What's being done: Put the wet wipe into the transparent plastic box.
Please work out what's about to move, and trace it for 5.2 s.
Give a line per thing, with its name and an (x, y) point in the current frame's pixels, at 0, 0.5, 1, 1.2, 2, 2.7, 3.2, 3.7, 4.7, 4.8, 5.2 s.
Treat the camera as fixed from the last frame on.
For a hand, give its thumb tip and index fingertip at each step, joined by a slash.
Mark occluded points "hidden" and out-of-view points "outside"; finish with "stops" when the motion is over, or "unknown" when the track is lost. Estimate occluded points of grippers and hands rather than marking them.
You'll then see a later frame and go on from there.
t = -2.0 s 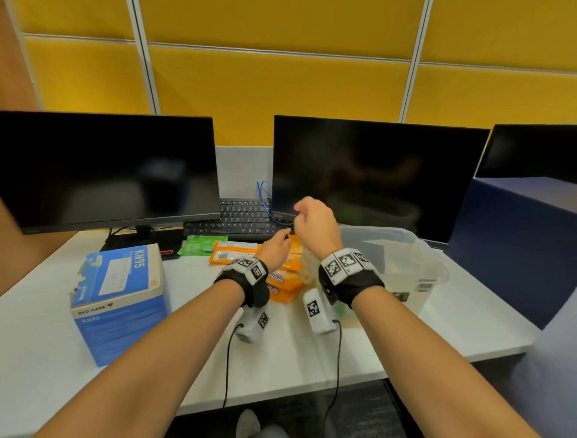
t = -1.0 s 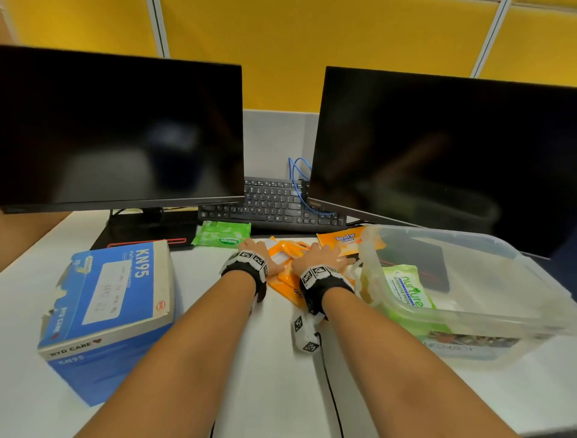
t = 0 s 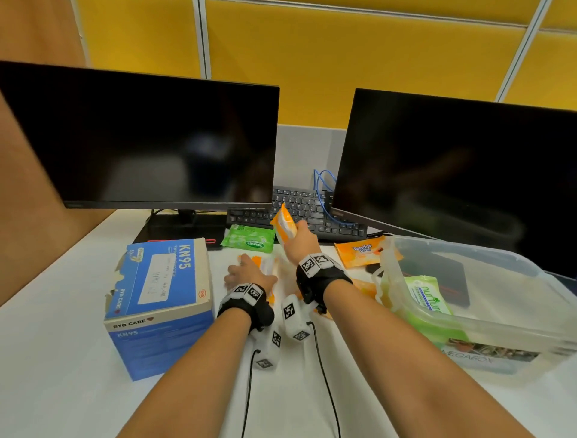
transparent plastic box: (478, 307) (478, 307) (478, 307) (478, 307) (478, 307) (478, 307) (478, 307) (478, 307) (494, 304) (503, 307) (493, 310)
green wet wipe pack: (249, 238) (234, 240) (256, 245) (269, 230) (416, 236) (448, 262) (485, 261) (461, 306) stops
orange wet wipe pack: (261, 270) (227, 251) (236, 263) (254, 268) (410, 277) (431, 245) (475, 260) hidden hidden hidden hidden
orange wet wipe pack: (284, 224) (242, 233) (255, 230) (290, 232) (550, 273) hidden hidden hidden hidden hidden hidden
orange wet wipe pack stack: (362, 290) (362, 290) (362, 290) (362, 290) (362, 290) (362, 290) (362, 290) (362, 290) (349, 301) (349, 300) (318, 277)
left hand: (275, 275)/(243, 258) (230, 252)/(212, 253) (238, 263)/(211, 265) (246, 250)/(240, 259) (415, 230)/(403, 230) (455, 251)/(403, 236) (449, 258)/(434, 253) (458, 297)/(442, 295) (337, 316)/(339, 281) (337, 319)/(343, 284) (321, 287)/(305, 275)
right hand: (290, 242)/(294, 232) (255, 253)/(250, 232) (254, 251)/(267, 239) (272, 227)/(262, 234) (490, 244)/(488, 254) (465, 273)/(463, 285) (492, 261)/(478, 261) (513, 337)/(503, 315) (393, 267)/(392, 245) (396, 258)/(397, 240) (341, 262)/(350, 256)

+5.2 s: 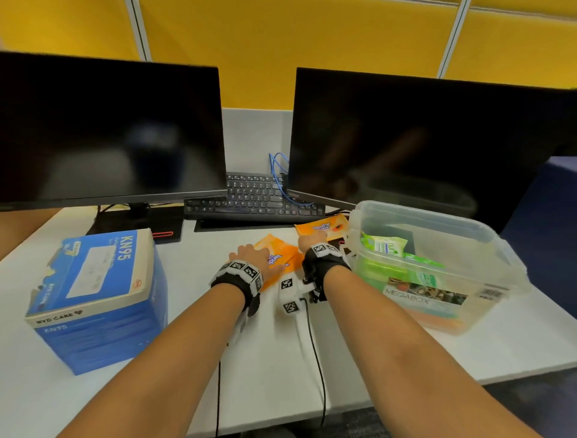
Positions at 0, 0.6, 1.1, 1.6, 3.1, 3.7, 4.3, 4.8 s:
blue KN95 mask box: (101, 298) (101, 298) (101, 298) (101, 298) (101, 298) (101, 298) (115, 297) (196, 283)
transparent plastic box: (431, 266) (431, 266) (431, 266) (431, 266) (306, 266) (307, 269) (288, 260) (302, 256)
orange wet wipe pack: (322, 228) (282, 251) (275, 291) (279, 303) (354, 307) hidden hidden hidden
orange wet wipe pack stack: (278, 258) (262, 281) (276, 308) (276, 306) (319, 276) hidden hidden hidden
left hand: (280, 267)/(265, 258) (254, 283)/(239, 283) (273, 299)/(256, 292) (268, 290)/(269, 272) (289, 251)/(280, 233) (277, 241)/(282, 230) (117, 262)/(89, 245) (199, 247)/(166, 228)
right hand: (299, 241)/(307, 235) (291, 250)/(287, 262) (279, 299)/(291, 291) (278, 295)/(271, 289) (329, 258)/(332, 256) (308, 278)/(305, 280) (289, 273)/(293, 267) (254, 258)/(280, 267)

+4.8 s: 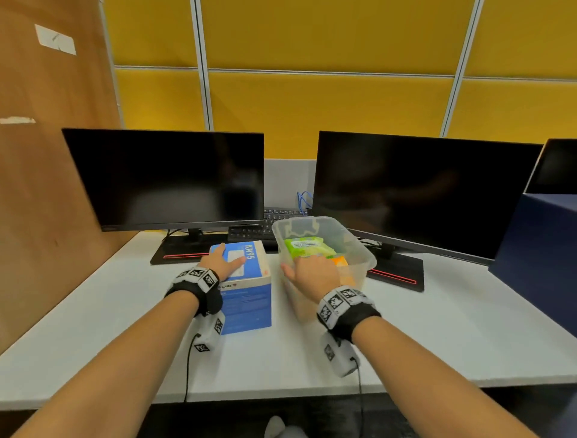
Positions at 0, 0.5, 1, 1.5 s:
blue KN95 mask box: (240, 284) (256, 276) stops
left hand: (244, 257)/(220, 243) (263, 252)/(245, 236) stops
right hand: (284, 262)/(303, 273) (277, 279)/(293, 276) (269, 278)/(287, 274) (265, 274)/(285, 273)

